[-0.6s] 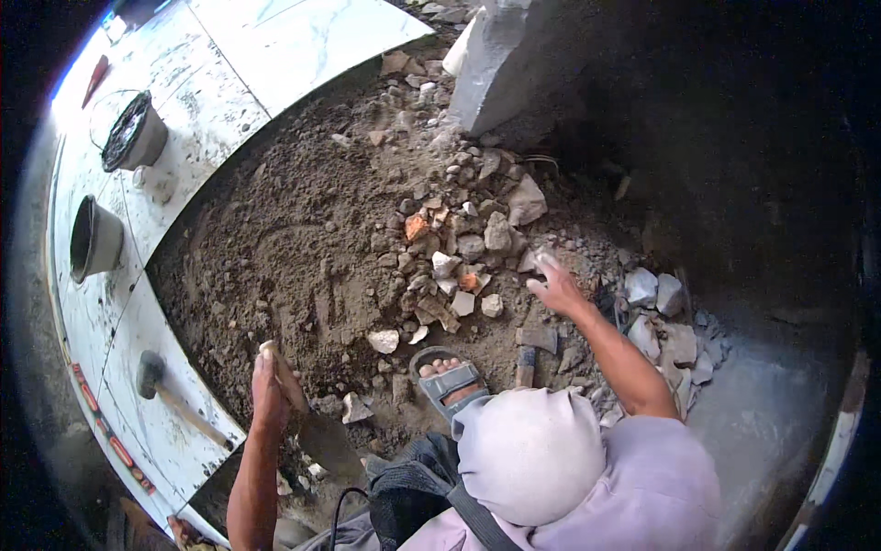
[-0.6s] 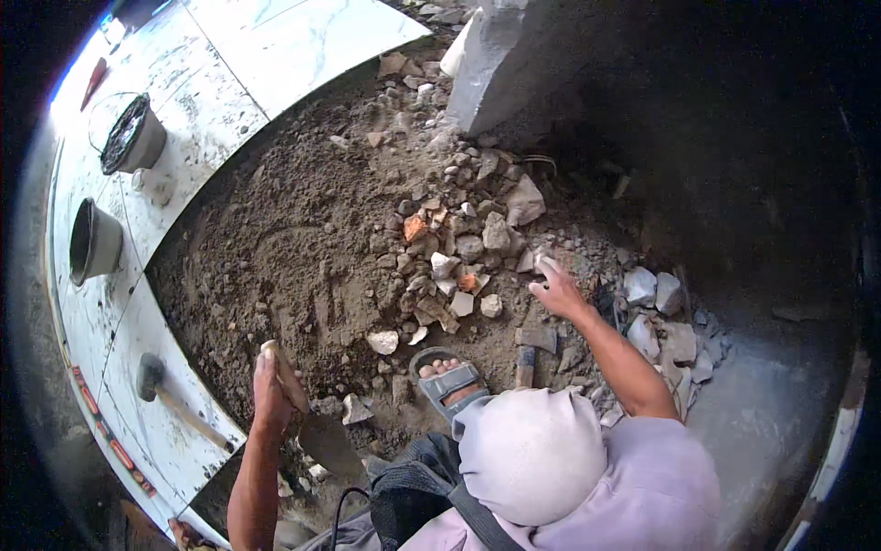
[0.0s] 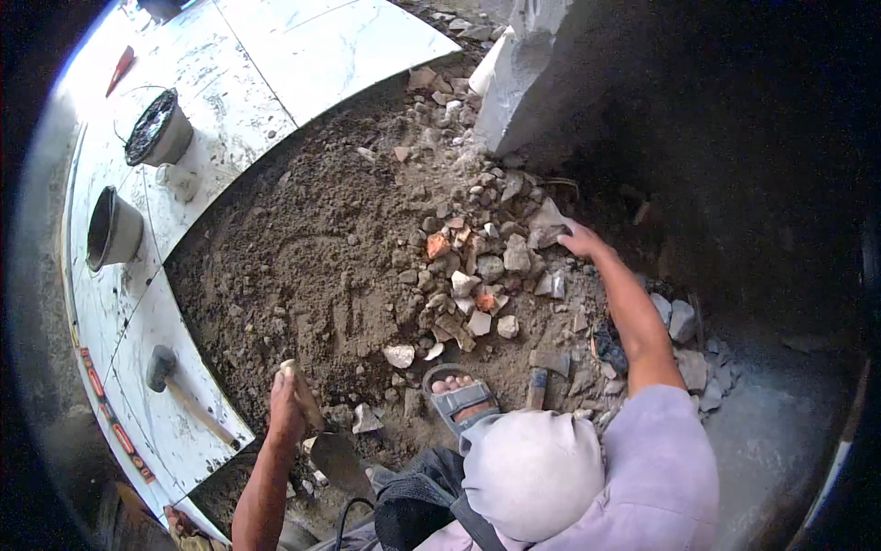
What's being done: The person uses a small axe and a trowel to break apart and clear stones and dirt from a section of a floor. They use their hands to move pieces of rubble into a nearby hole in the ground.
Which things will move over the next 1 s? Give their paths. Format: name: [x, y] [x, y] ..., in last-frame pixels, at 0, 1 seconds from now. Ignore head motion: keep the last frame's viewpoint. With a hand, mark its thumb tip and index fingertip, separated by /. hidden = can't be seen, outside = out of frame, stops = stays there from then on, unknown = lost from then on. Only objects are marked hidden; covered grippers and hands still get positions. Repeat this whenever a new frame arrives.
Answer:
wooden-handled trowel: [328, 449] [394, 313]
left hand: [288, 367]/[298, 368] [391, 442]/[410, 416]
right hand: [554, 233]/[558, 214] [454, 368]/[435, 336]

